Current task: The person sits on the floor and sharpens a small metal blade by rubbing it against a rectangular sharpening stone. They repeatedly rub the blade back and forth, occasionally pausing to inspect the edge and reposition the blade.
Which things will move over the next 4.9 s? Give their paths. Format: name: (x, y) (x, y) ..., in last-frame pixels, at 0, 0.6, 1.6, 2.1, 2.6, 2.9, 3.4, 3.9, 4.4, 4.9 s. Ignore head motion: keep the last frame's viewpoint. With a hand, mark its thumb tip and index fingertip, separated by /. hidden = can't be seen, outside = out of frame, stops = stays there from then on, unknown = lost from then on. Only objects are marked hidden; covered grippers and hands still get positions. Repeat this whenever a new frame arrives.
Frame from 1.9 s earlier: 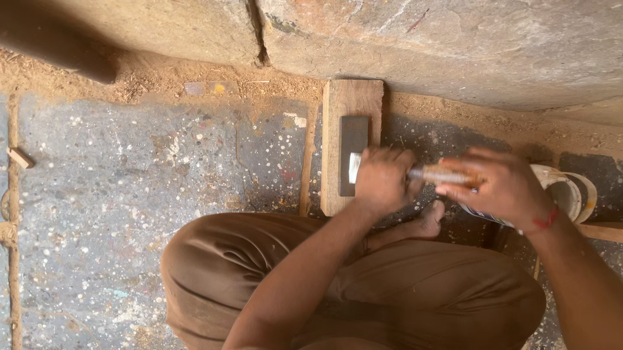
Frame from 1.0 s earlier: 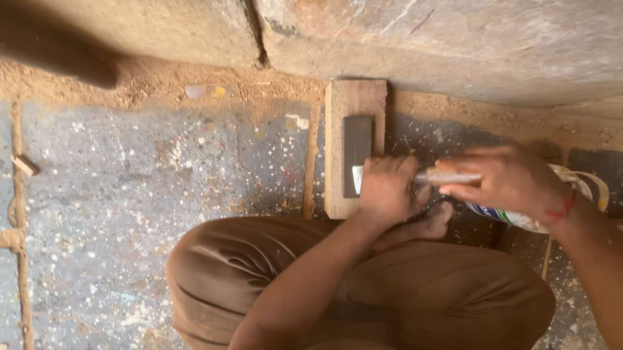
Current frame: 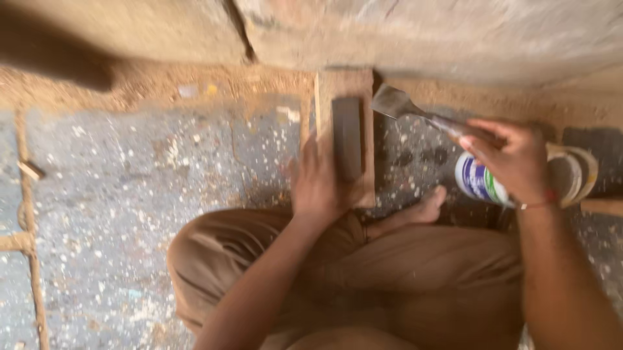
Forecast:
wide chisel with wooden handle: (435, 121) (453, 131) (421, 128) (413, 117) (410, 98) (414, 108) (414, 107) (413, 116) (416, 108) (414, 106)
left hand: (381, 186)/(337, 125) (313, 205)/(302, 156) (358, 167)/(338, 128) (361, 151)/(364, 104) (373, 157)/(362, 90) (365, 169)/(363, 95) (366, 168)/(368, 94) (370, 175)/(365, 99) (369, 174)/(360, 98) (370, 172)/(363, 93)
right hand: (466, 145)/(471, 127) (483, 147)/(482, 131) (416, 143)/(417, 113) (384, 115)/(364, 101) (374, 101)/(365, 78) (373, 109)/(369, 88) (380, 108)/(370, 85) (377, 111)/(369, 90) (375, 107)/(366, 85) (380, 106)/(375, 80)

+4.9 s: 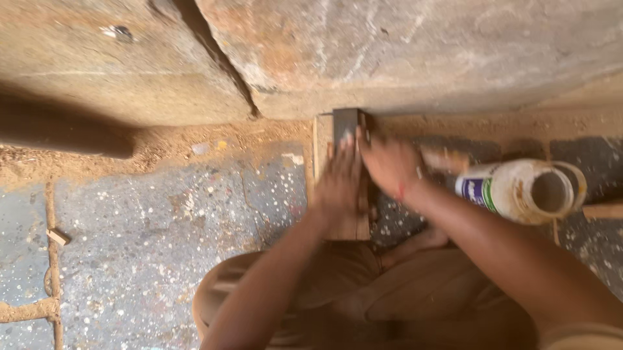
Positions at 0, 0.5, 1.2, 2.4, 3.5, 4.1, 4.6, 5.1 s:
wide chisel with wooden handle: (405, 152) (409, 111) (412, 168) (408, 124) (405, 147) (415, 160) (406, 123) (405, 128)
left hand: (373, 217)/(358, 146) (387, 205)/(363, 132) (380, 226)/(366, 154) (380, 207)/(360, 148) (375, 214)/(357, 148) (389, 219)/(367, 151) (385, 201)/(357, 138) (387, 199)/(362, 138)
right hand: (374, 152)/(367, 130) (375, 135)/(364, 121) (379, 162)/(371, 137) (377, 137)/(364, 122) (367, 150)/(359, 129) (368, 156)/(369, 137) (364, 146)/(361, 133) (370, 142)/(360, 123)

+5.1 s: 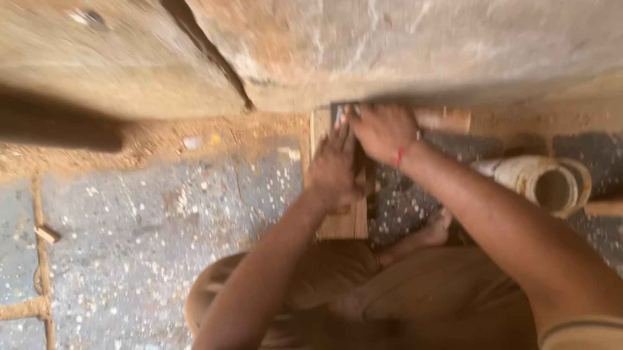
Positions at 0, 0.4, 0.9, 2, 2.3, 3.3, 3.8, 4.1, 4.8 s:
wide chisel with wooden handle: (403, 118) (404, 123) (413, 149) (409, 111) (415, 158) (412, 112) (406, 142) (405, 119) (415, 132)
left hand: (382, 196)/(356, 129) (380, 196)/(356, 130) (379, 210)/(364, 139) (383, 191)/(355, 128) (387, 218)/(363, 148) (388, 192)/(362, 121) (385, 205)/(360, 144) (385, 193)/(357, 129) (378, 202)/(360, 128)
right hand: (365, 133)/(355, 111) (369, 138)/(360, 120) (372, 146)/(366, 121) (367, 130)/(361, 110) (374, 157)/(365, 130) (369, 131)/(359, 117) (362, 146)/(353, 123) (365, 135)/(357, 117) (374, 142)/(364, 116)

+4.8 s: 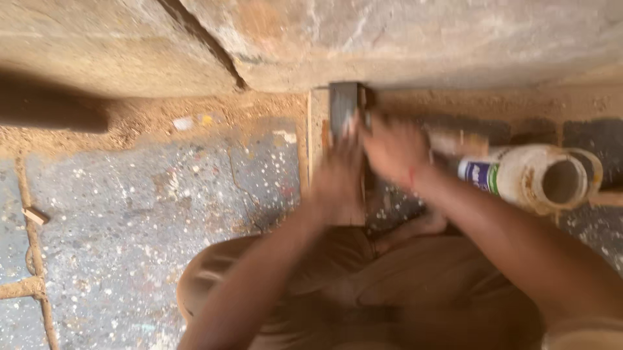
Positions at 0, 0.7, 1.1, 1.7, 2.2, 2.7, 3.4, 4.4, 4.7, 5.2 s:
wide chisel with wooden handle: (416, 135) (424, 158) (418, 149) (413, 111) (414, 130) (417, 169) (411, 106) (413, 147) (413, 148) (419, 162)
left hand: (377, 204)/(361, 130) (391, 217)/(366, 144) (391, 221)/(361, 148) (387, 191)/(362, 123) (388, 200)/(364, 129) (381, 222)/(364, 150) (384, 180)/(358, 115) (386, 206)/(355, 134) (382, 211)/(357, 137) (380, 214)/(359, 143)
right hand: (375, 144)/(366, 118) (374, 146)/(365, 120) (373, 151)/(364, 129) (377, 134)/(365, 110) (373, 138)/(367, 118) (373, 154)/(363, 129) (364, 120)/(356, 104) (363, 142)/(355, 116) (364, 143)/(358, 119) (372, 151)/(365, 124)

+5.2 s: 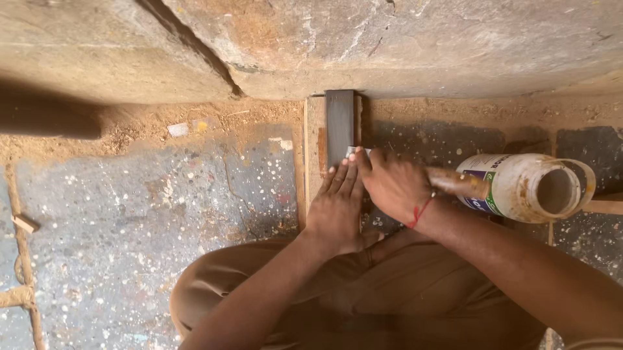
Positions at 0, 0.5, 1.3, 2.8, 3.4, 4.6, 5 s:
wide chisel with wooden handle: (417, 172) (414, 148) (407, 148) (423, 165) (412, 129) (406, 145) (415, 139)
left hand: (378, 225)/(357, 153) (382, 212)/(361, 142) (372, 209)/(350, 139) (381, 221)/(363, 146) (377, 203)/(358, 131) (375, 208)/(353, 137) (374, 209)/(359, 134)
right hand: (370, 159)/(363, 133) (371, 153)/(366, 129) (360, 151)/(358, 126) (371, 150)/(362, 120) (368, 151)/(363, 123) (365, 155)/(356, 128) (368, 146)/(363, 119)

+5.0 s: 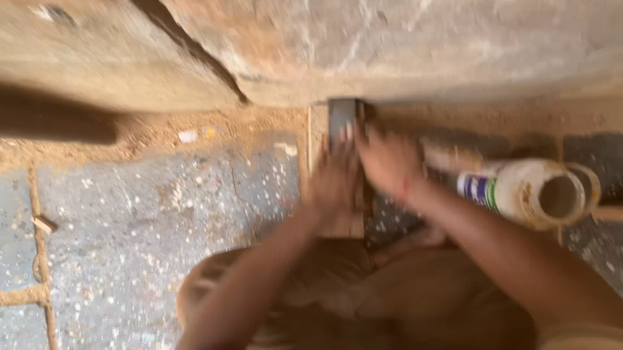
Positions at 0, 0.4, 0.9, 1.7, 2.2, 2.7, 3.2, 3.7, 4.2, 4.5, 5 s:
wide chisel with wooden handle: (413, 149) (418, 165) (410, 120) (407, 144) (405, 147) (408, 150) (415, 170) (419, 162) (453, 246) outside outside
left hand: (373, 217)/(359, 145) (370, 218)/(363, 145) (372, 199)/(355, 132) (371, 215)/(349, 144) (373, 221)/(360, 149) (375, 221)/(357, 147) (372, 228)/(359, 155) (374, 218)/(364, 145) (371, 264)/(355, 224) outside/(381, 327) outside
right hand: (368, 156)/(363, 129) (372, 155)/(370, 131) (366, 139)/(361, 110) (363, 158)/(358, 134) (371, 161)/(361, 138) (369, 154)/(362, 135) (360, 153)/(351, 126) (369, 156)/(367, 126) (386, 262)/(391, 209) outside/(420, 341) outside

